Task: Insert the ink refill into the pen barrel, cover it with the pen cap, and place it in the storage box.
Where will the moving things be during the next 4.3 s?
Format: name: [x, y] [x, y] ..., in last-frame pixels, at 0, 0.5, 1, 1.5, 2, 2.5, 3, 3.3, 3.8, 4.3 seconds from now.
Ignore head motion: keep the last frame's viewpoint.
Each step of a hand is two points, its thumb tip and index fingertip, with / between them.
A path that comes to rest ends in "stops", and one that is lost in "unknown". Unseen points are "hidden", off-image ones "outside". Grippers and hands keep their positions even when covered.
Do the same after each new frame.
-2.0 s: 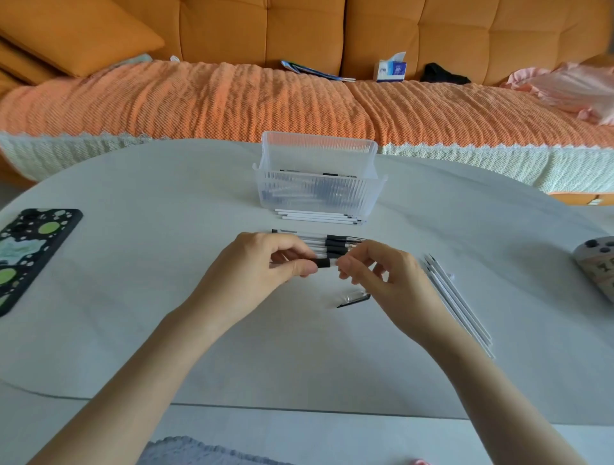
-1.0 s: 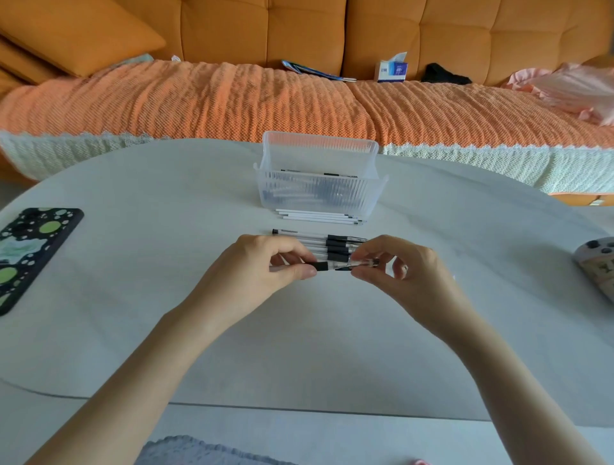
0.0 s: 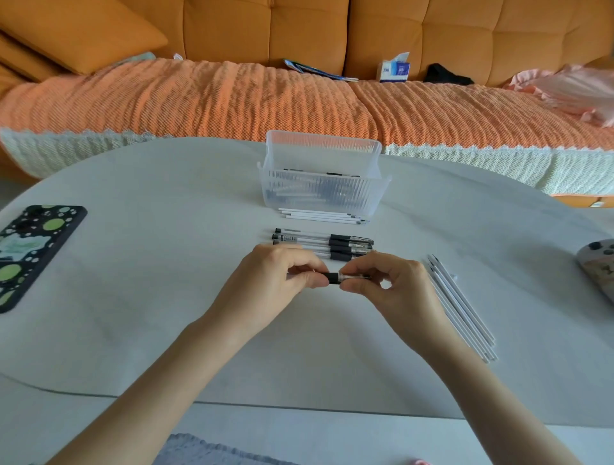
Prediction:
clear pen with black grip: [317, 277] [317, 275] [309, 258] [322, 150] [324, 172] stops
clear pen cap with black clip: [354, 278] [354, 276] [344, 257] [351, 153] [352, 175] stops
clear pen with black grip: [323, 254] [323, 254] [323, 254] [323, 254] [323, 254] [327, 254] [324, 276] [313, 280] [305, 285] [292, 277]
clear pen cap with black clip: hidden hidden hidden hidden hidden [363, 260] [364, 279] [357, 276] [357, 281] [353, 291]
left hand: [327, 281]/[330, 275] [324, 277]/[329, 277] [319, 263]/[322, 255] [332, 157]/[331, 149] [338, 146]/[340, 151] [324, 268]/[334, 250] [321, 276]/[328, 270] [342, 284]/[345, 271] [346, 280]/[339, 281] [326, 285]/[311, 269]
right hand: [341, 284]/[342, 277] [340, 281]/[339, 274] [344, 272]/[349, 249] [359, 267]/[354, 263] [363, 266]/[354, 264] [369, 265]/[364, 254] [353, 280]/[354, 269] [344, 278]/[344, 270] [340, 288]/[344, 284] [344, 291]/[348, 284]

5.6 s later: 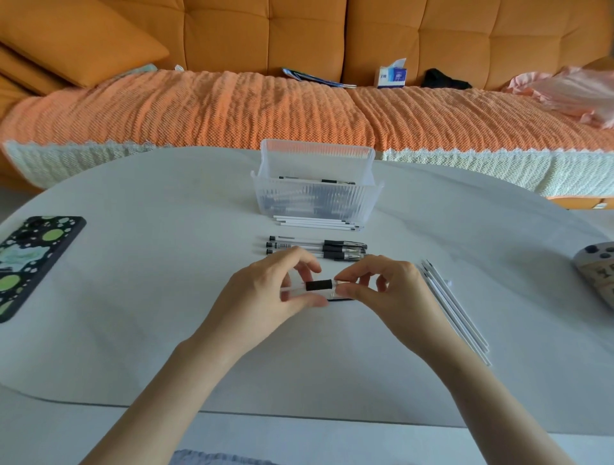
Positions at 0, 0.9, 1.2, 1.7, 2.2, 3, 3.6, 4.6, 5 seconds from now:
clear pen with black grip: [292, 288] [292, 286] [293, 283] [294, 282] [286, 277] [295, 282] [297, 287] [286, 276] [277, 269]
silver pen tip cone: [341, 283] [343, 280] [344, 278] [353, 273] [341, 303] stops
white ink refill: hidden hidden hidden [335, 275] [329, 260] [349, 257] [418, 260] hidden hidden
white ink refill: hidden hidden hidden hidden hidden hidden hidden [314, 228] [322, 213]
left hand: [325, 297]/[317, 276] [316, 300]/[312, 278] [321, 294]/[317, 274] [307, 281]/[308, 287] [303, 276]/[303, 272] [316, 283]/[316, 280] [319, 289]/[320, 283] [307, 277]/[307, 273] [297, 268]/[297, 264]
right hand: [337, 286]/[336, 286] [337, 284]/[337, 281] [339, 284]/[339, 280] [347, 278]/[347, 273] [336, 308]/[338, 300] [374, 241]/[367, 247] [416, 259]/[415, 264] [352, 225]/[347, 226] [366, 219]/[360, 222]

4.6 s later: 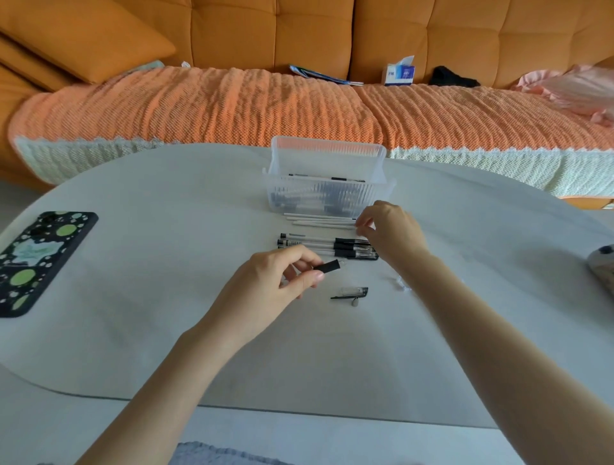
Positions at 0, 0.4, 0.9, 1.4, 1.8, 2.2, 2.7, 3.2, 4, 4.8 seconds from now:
clear pen with black grip: [300, 273] [292, 267] [273, 256] [270, 257] [269, 257] [265, 256] [292, 278] [294, 278] [290, 289] [286, 290]
white ink refill: [324, 225] [333, 210] [353, 243] [357, 243] [353, 249] [352, 256] [339, 276] [340, 268] hidden hidden
left hand: [321, 275]/[320, 270] [311, 265]/[311, 261] [292, 252]/[296, 249] [291, 252]/[295, 249] [291, 254]/[295, 250] [285, 257]/[290, 253] [312, 284]/[316, 274] [319, 281]/[340, 263] [338, 282]/[336, 285] [336, 284]/[335, 293]
right hand: [362, 223]/[357, 224] [378, 217]/[371, 220] [394, 258]/[391, 261] [401, 260]/[396, 262] [395, 263]/[392, 267] [398, 265]/[391, 266] [362, 273]/[361, 274] [357, 268]/[355, 274] [347, 278]/[346, 285] [343, 284]/[338, 292]

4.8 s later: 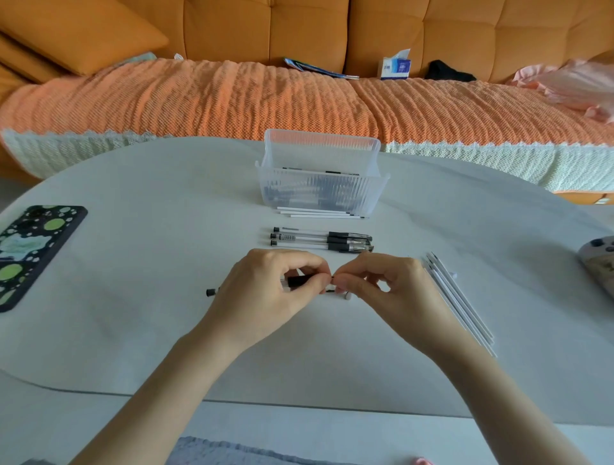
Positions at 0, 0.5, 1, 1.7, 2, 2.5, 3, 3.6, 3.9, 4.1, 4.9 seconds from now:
silver pen tip cone: [347, 295] [347, 295] [347, 295] [347, 295] [347, 295] [347, 295] [349, 296] [348, 274] [342, 272] [334, 275] [336, 279]
left hand: [328, 277]/[328, 286] [329, 276]/[331, 291] [332, 277]/[325, 288] [317, 276]/[320, 287] [317, 279]/[318, 283] [318, 284]/[323, 281] [317, 283]/[323, 279] [319, 281]/[321, 274] [322, 282]/[324, 274] [327, 283]/[329, 273] [328, 291]/[323, 277]
right hand: [336, 277]/[331, 285] [341, 272]/[336, 273] [338, 277]/[334, 284] [358, 275]/[357, 280] [369, 282]/[371, 281] [399, 287]/[395, 281] [354, 295]/[347, 286] [350, 275]/[349, 274] [345, 275]/[342, 273] [339, 277]/[335, 274] [335, 266]/[334, 285]

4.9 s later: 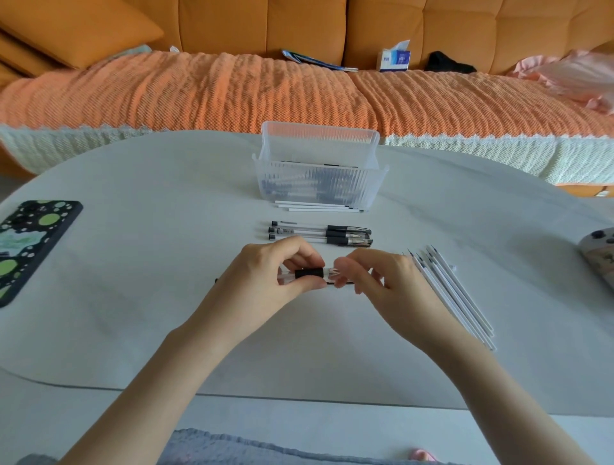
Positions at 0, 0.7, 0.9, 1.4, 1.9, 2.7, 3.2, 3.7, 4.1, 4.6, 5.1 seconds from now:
clear pen with black grip: [283, 276] [284, 275] [282, 274] [284, 276] [283, 274] [273, 265] [300, 272] [303, 274] [296, 249] [320, 144] [319, 162]
clear pen cap with black clip: [341, 282] [341, 282] [341, 282] [341, 282] [341, 282] [350, 267] [348, 271] [348, 273] [339, 245] [352, 147] [348, 165]
silver pen tip cone: [334, 272] [333, 272] [334, 271] hidden hidden [324, 262] hidden hidden hidden hidden hidden
left hand: [326, 284]/[322, 270] [326, 284]/[322, 270] [326, 284]/[322, 270] [327, 288]/[322, 274] [322, 283]/[320, 274] [298, 266]/[304, 260] [311, 276]/[319, 276] [309, 275]/[323, 270] [307, 252]/[315, 245] [329, 151]/[332, 143] [338, 141]/[342, 143]
right hand: [334, 260]/[332, 278] [331, 268]/[334, 282] [334, 259]/[334, 271] [328, 276]/[330, 278] [333, 268]/[329, 276] [350, 272]/[352, 264] [336, 279]/[337, 274] [336, 281]/[334, 275] [342, 271]/[349, 244] [348, 266]/[345, 271] [355, 261]/[354, 265]

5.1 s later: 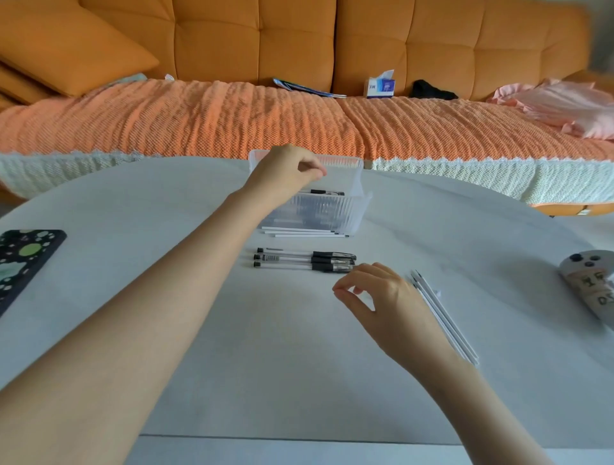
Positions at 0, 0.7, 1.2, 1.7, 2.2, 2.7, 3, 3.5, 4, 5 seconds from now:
clear pen with black grip: [304, 266] [300, 279] [284, 296] [274, 306] [256, 302] [258, 297] [265, 300] [268, 302] [269, 299] [260, 290]
clear pen cap with black clip: [342, 268] [338, 280] [338, 290] [330, 294] [329, 296] [326, 312] [331, 328] stops
silver pen tip cone: hidden hidden hidden hidden [303, 296] [309, 294] [314, 300] [320, 297] [322, 295] [328, 302]
left hand: [321, 170]/[325, 172] [301, 282]/[312, 272] [321, 304]/[322, 292] [323, 302]/[316, 295] [292, 304]/[284, 293] [294, 305]/[291, 296] [303, 310]/[301, 300] [304, 317]/[300, 288] [300, 311]/[290, 292] [287, 290]/[282, 284]
right hand: [339, 289]/[337, 293] [345, 286]/[344, 285] [331, 291]/[328, 295] [330, 297]/[325, 301] [331, 300]/[332, 301] [323, 303]/[324, 290] [315, 300]/[313, 307] [320, 299]/[315, 298] [320, 296]/[317, 296] [324, 302]/[324, 304]

